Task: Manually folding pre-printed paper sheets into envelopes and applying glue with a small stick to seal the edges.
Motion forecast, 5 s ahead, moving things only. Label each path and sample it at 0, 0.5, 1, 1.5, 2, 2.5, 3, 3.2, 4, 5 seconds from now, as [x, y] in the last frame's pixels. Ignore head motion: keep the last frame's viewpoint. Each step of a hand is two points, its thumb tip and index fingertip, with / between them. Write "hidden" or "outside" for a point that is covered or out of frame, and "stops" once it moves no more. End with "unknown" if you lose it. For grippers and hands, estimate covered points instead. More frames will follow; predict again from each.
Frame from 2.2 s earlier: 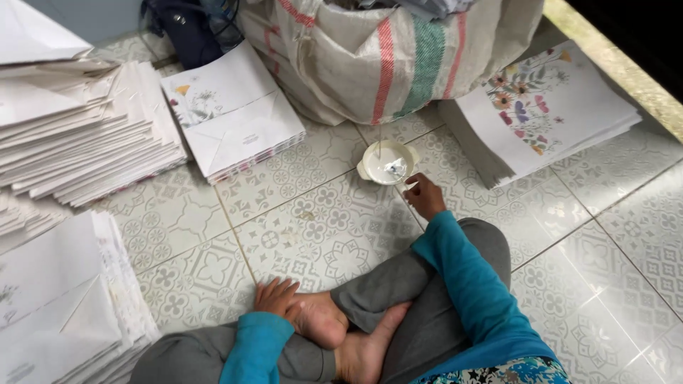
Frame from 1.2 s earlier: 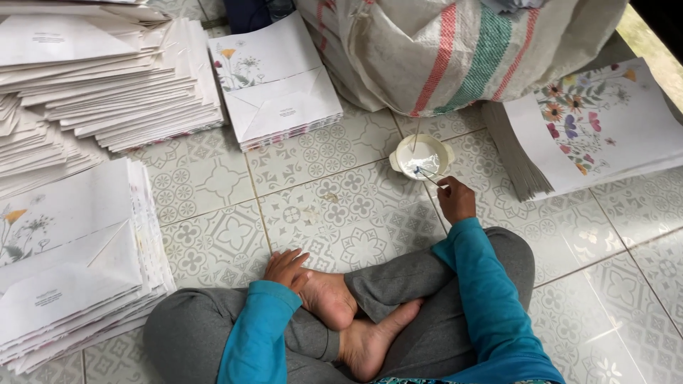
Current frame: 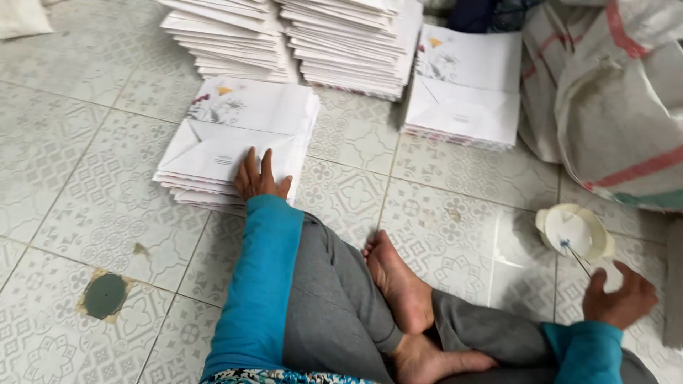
thin blue-tipped glue stick: [579, 262] [579, 262] [579, 262] [579, 262] [579, 262] [579, 262] [579, 262] [579, 262] [575, 243] [562, 253]
white floral paper envelope: [237, 130] [239, 133] [381, 191] [445, 203] [466, 191] [461, 178] [460, 182] [456, 177] [455, 183] [454, 184]
left hand: [289, 176]/[270, 150] [267, 172]/[257, 168] [422, 288]/[421, 298] [405, 240]/[402, 243] [394, 226]/[391, 206] [408, 218]/[415, 200] [428, 210]/[436, 196] [431, 225]/[443, 195] [449, 213]/[447, 193] [450, 212]/[447, 192]
right hand: [594, 269]/[603, 259] [609, 271]/[613, 259] [432, 219]/[437, 191] [486, 251]/[504, 234] [508, 247]/[527, 229] [487, 232]/[495, 225] [471, 221]/[491, 194] [511, 233]/[515, 223] [586, 243]/[587, 239] [570, 252]/[569, 242]

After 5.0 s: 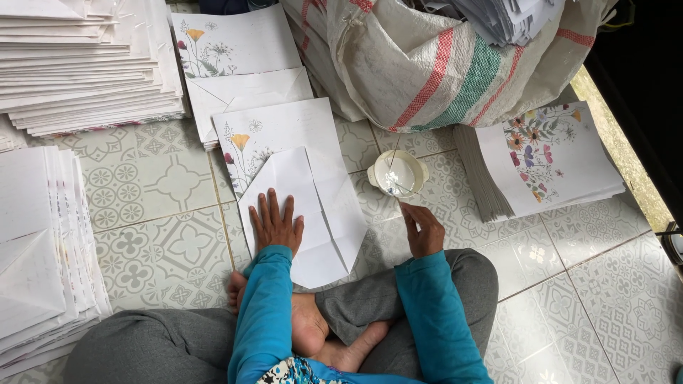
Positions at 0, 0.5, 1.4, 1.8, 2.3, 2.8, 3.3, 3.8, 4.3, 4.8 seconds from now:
thin blue-tipped glue stick: [402, 207] [403, 211] [341, 182] [281, 188] [296, 168] [270, 203] [292, 172] [296, 164] [345, 153] [342, 164]
right hand: [406, 211]/[402, 202] [405, 211]/[401, 207] [343, 191]/[340, 181] [282, 190]/[278, 184] [293, 171]/[290, 166] [274, 199]/[269, 195] [291, 175]/[287, 170] [295, 167]/[291, 162] [346, 155]/[341, 150] [343, 164]/[337, 162]

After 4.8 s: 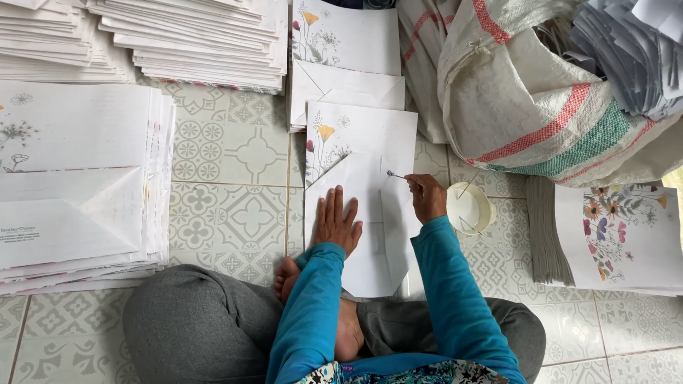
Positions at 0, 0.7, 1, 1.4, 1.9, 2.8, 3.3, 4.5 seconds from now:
thin blue-tipped glue stick: [404, 178] [401, 172] [397, 162] [401, 167] [425, 193] [445, 218] [424, 270] [419, 280]
left hand: [361, 222]/[355, 200] [361, 221]/[355, 199] [362, 221]/[355, 199] [363, 221]/[356, 199] [363, 222]/[357, 200] [362, 222]/[355, 200] [362, 224]/[356, 203] [362, 262]/[363, 210]
right hand: [412, 180]/[407, 177] [403, 167]/[402, 166] [403, 163]/[401, 161] [408, 168]/[405, 164] [433, 192]/[429, 188] [458, 224]/[452, 218] [429, 276]/[425, 271] [425, 291]/[420, 286]

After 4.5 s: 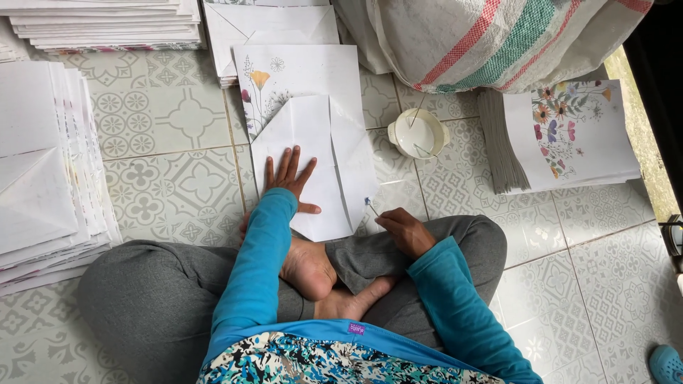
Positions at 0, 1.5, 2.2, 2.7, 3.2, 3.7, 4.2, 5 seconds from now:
thin blue-tipped glue stick: [378, 215] [383, 208] [373, 219] [369, 226] [434, 150] [429, 148] [429, 158] [339, 220]
white floral paper envelope: [306, 139] [308, 139] [309, 138] [308, 137] [305, 134] [304, 129] [310, 127] [314, 127]
left hand: [321, 211]/[313, 158] [323, 211]/[314, 158] [323, 212]/[313, 158] [322, 211]/[313, 158] [322, 205]/[314, 161] [287, 197]/[285, 174] [289, 203]/[283, 180] [296, 210]/[285, 177]
right hand: [385, 225]/[380, 221] [390, 210]/[384, 206] [386, 220]/[377, 216] [381, 224]/[374, 222] [445, 155]/[442, 151] [439, 150]/[434, 147] [437, 163]/[436, 160] [347, 217]/[345, 215]

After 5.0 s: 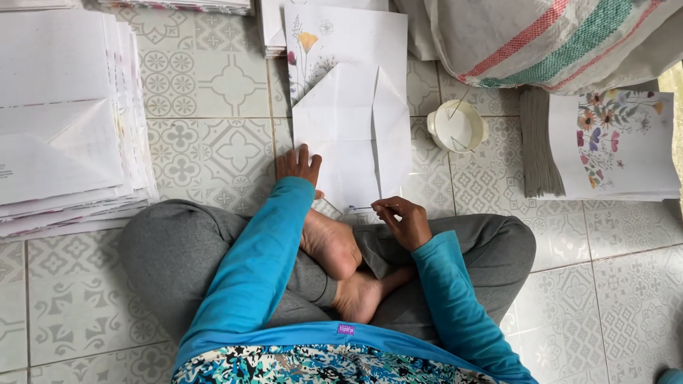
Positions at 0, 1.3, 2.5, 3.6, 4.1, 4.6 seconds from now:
thin blue-tipped glue stick: [369, 208] [380, 207] [391, 206] [348, 207] [328, 194] [347, 218]
left hand: [320, 193]/[314, 160] [319, 197]/[313, 162] [320, 197]/[314, 163] [299, 179]/[311, 164] [297, 178]/[309, 164] [293, 177]/[310, 164]
right hand: [378, 205]/[375, 204] [385, 203]/[387, 202] [397, 203]/[396, 203] [354, 208]/[350, 208] [331, 194]/[326, 194] [357, 221]/[351, 223]

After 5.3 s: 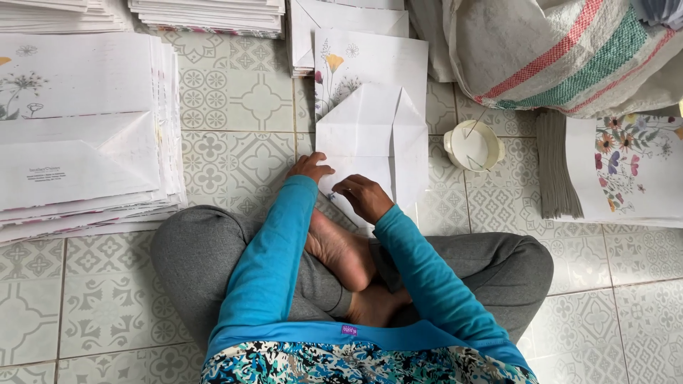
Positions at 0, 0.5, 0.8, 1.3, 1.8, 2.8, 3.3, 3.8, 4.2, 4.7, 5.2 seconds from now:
thin blue-tipped glue stick: [343, 192] [354, 198] [474, 161] [483, 173] stops
left hand: [332, 170]/[325, 158] [308, 186]/[324, 173] [313, 177]/[324, 170] [322, 147]/[314, 114] [320, 152]/[333, 140] [348, 155]/[348, 130] [348, 154]/[354, 134] [343, 148]/[353, 141] [344, 151]/[352, 142] [345, 150]/[350, 144] [338, 179]/[347, 152]
right hand: [341, 189]/[338, 191] [362, 197]/[355, 198] [491, 163]/[493, 162] [490, 177]/[501, 165] [413, 167]/[396, 144] [384, 157]/[379, 132] [414, 220]/[417, 218] [388, 221]/[389, 209] [379, 229]/[364, 216] [356, 191]/[351, 168] [344, 180]/[348, 155]

